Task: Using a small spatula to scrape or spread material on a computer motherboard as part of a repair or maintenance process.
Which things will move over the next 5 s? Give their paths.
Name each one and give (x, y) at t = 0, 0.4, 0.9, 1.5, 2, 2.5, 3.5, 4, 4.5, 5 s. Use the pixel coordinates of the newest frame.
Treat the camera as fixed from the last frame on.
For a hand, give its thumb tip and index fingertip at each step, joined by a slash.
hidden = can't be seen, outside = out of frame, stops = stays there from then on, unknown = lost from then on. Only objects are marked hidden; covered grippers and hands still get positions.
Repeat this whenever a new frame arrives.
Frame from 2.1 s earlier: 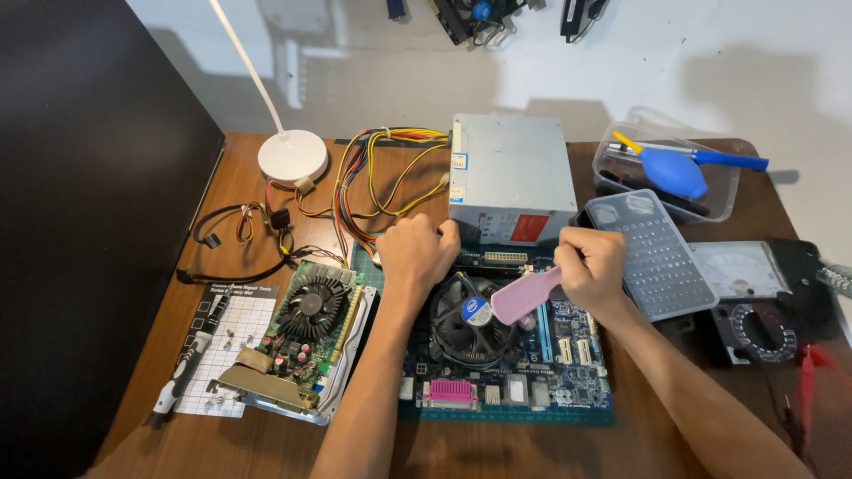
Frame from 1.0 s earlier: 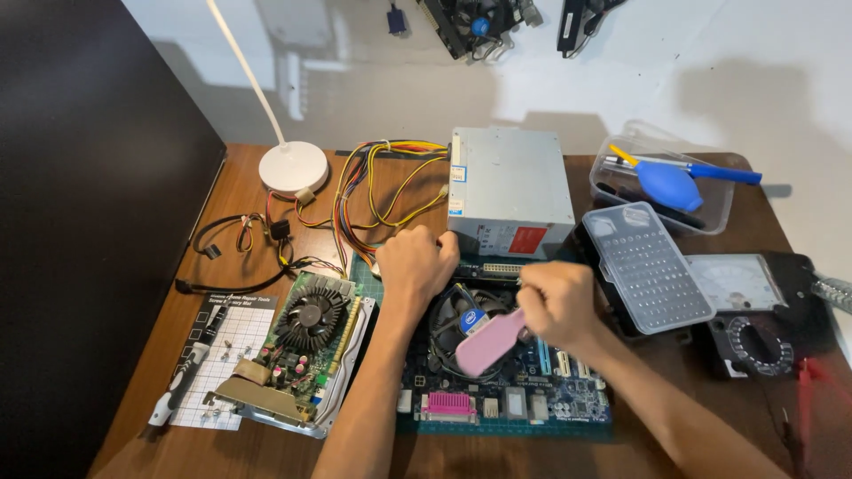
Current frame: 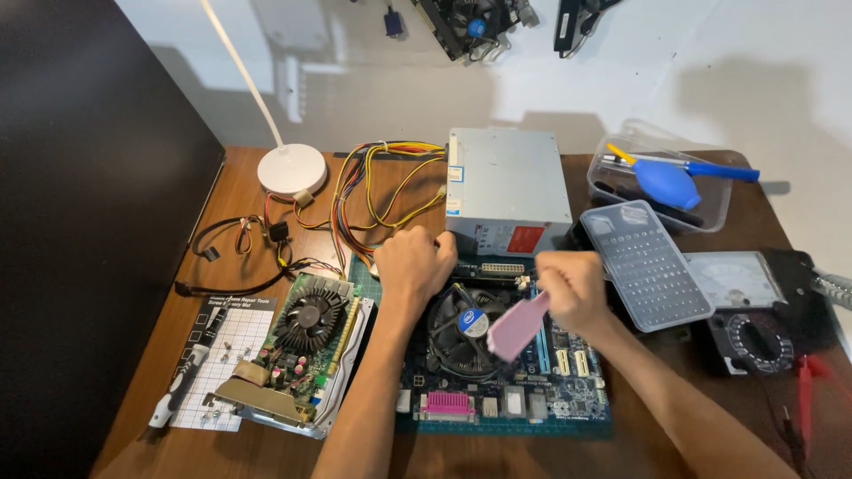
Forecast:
pink cleaning brush: (519, 325) (504, 312) (485, 343) (502, 305) (492, 310) (532, 346) (509, 327) (480, 281) (484, 279) (479, 305)
right hand: (544, 280)/(558, 296) (551, 268)/(565, 290) (522, 294)/(535, 312) (556, 270)/(565, 288) (534, 269)/(546, 291) (538, 288)/(558, 303) (547, 270)/(559, 294) (519, 253)/(537, 285) (527, 251)/(544, 292) (521, 266)/(543, 303)

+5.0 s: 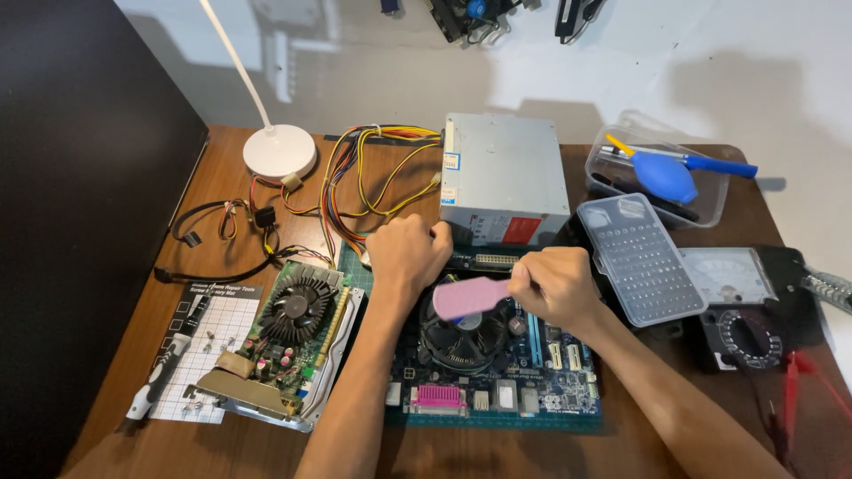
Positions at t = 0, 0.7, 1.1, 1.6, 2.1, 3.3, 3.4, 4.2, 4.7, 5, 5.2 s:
pink cleaning brush: (473, 297) (453, 334) (463, 321) (464, 314) (462, 315) (465, 325) (465, 325) (466, 326) (467, 313) (469, 301) (464, 307)
left hand: (437, 231)/(422, 243) (438, 230)/(422, 244) (439, 227)/(423, 242) (438, 227)/(424, 241) (440, 228)/(427, 241) (439, 227)/(421, 188) (439, 226)/(416, 177) (436, 228)/(409, 168) (434, 228)/(425, 219) (438, 230)/(429, 234) (437, 229)/(427, 241)
right hand: (517, 258)/(537, 296) (494, 292)/(516, 319) (504, 280)/(527, 310) (507, 275)/(530, 306) (500, 275)/(522, 305) (502, 277)/(526, 307) (502, 277)/(526, 307) (502, 279)/(521, 307) (509, 270)/(527, 303) (511, 264)/(530, 300) (504, 268)/(525, 302)

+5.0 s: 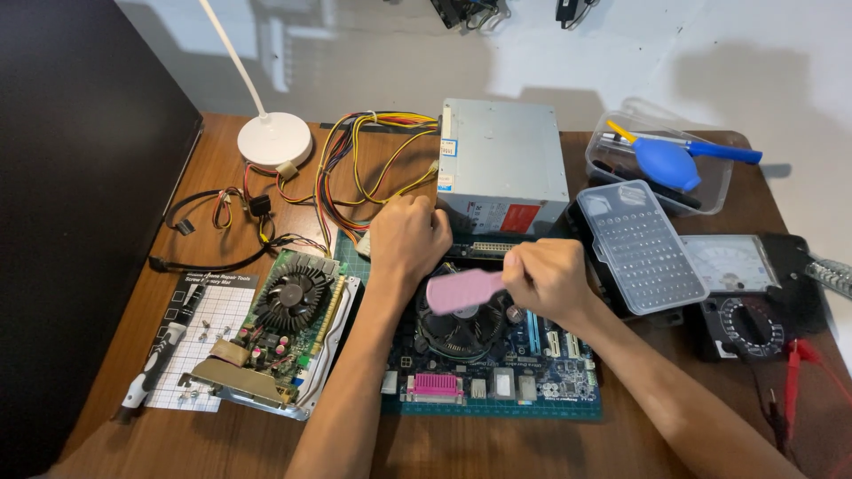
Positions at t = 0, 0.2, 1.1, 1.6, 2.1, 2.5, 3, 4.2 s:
pink cleaning brush: (466, 289) (461, 294) (463, 319) (467, 298) (469, 287) (476, 333) (488, 301) (473, 304)
right hand: (509, 251)/(529, 287) (501, 255)/(524, 290) (500, 276)/(527, 299) (507, 261)/(533, 288) (512, 252)/(537, 284) (499, 282)/(538, 301) (521, 253)/(552, 283) (503, 262)/(533, 287)

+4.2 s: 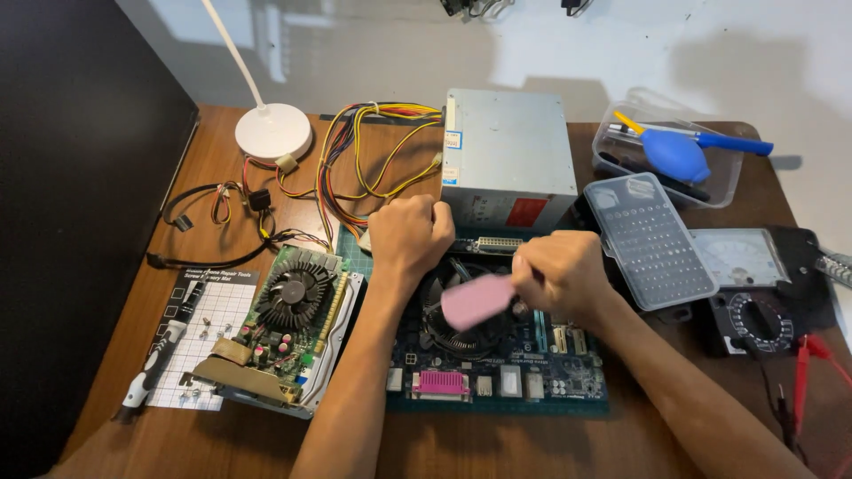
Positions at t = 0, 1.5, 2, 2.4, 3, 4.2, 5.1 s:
pink cleaning brush: (479, 301) (469, 276) (454, 319) (458, 314) (461, 305) (461, 297) (461, 295)
right hand: (511, 258)/(541, 283) (515, 246)/(538, 281) (491, 282)/(519, 301) (498, 275)/(523, 296) (502, 269)/(529, 293) (500, 262)/(529, 287) (505, 258)/(533, 292)

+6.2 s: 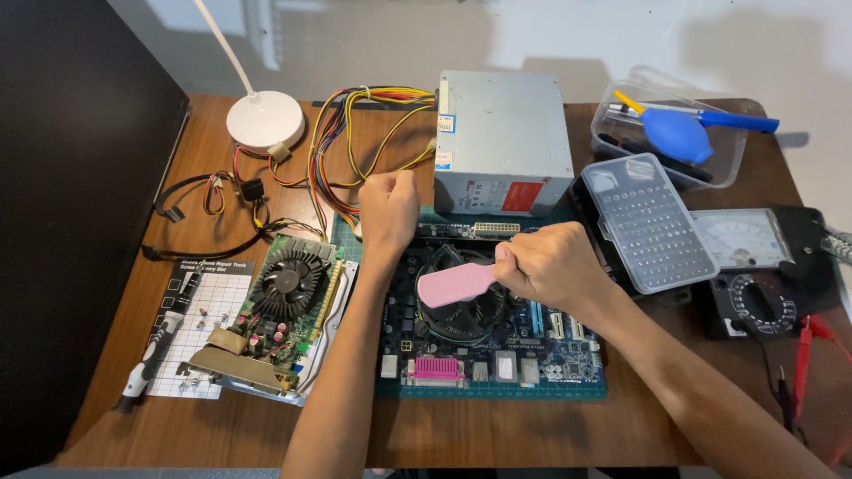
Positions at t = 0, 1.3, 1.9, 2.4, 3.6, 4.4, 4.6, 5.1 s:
pink cleaning brush: (458, 283) (459, 273) (456, 277) (457, 295) (458, 295) (458, 272) (458, 273) (464, 255)
left hand: (410, 183)/(417, 213) (423, 191)/(418, 211) stops
right hand: (504, 244)/(531, 277) (504, 236)/(534, 274) (498, 241)/(532, 274) (492, 254)/(526, 279) (494, 252)/(527, 279) (501, 238)/(531, 271) (500, 237)/(530, 271) (508, 224)/(536, 263)

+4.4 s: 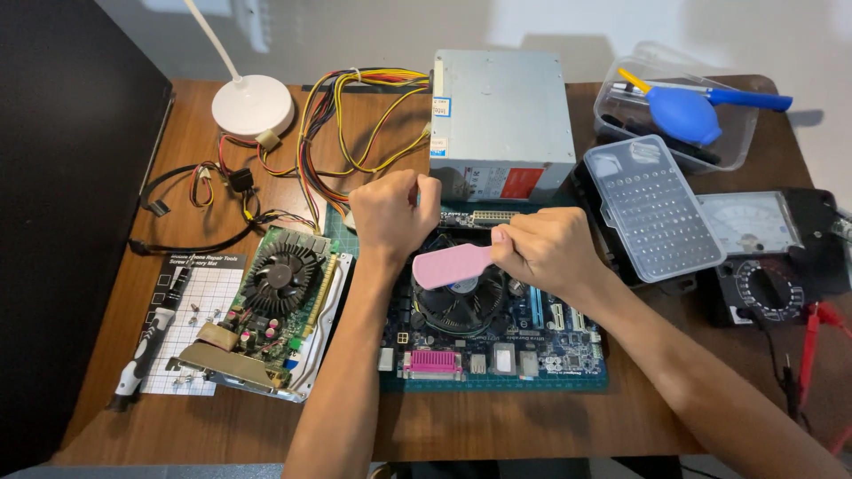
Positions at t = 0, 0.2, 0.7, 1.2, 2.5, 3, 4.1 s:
pink cleaning brush: (454, 263) (454, 264) (460, 245) (467, 251) (484, 320) (479, 286) (466, 239)
right hand: (498, 228)/(530, 261) (497, 226)/(529, 261) (505, 213)/(535, 252) (510, 214)/(544, 252) (509, 257)/(548, 277) (515, 231)/(543, 261) (512, 210)/(539, 244)

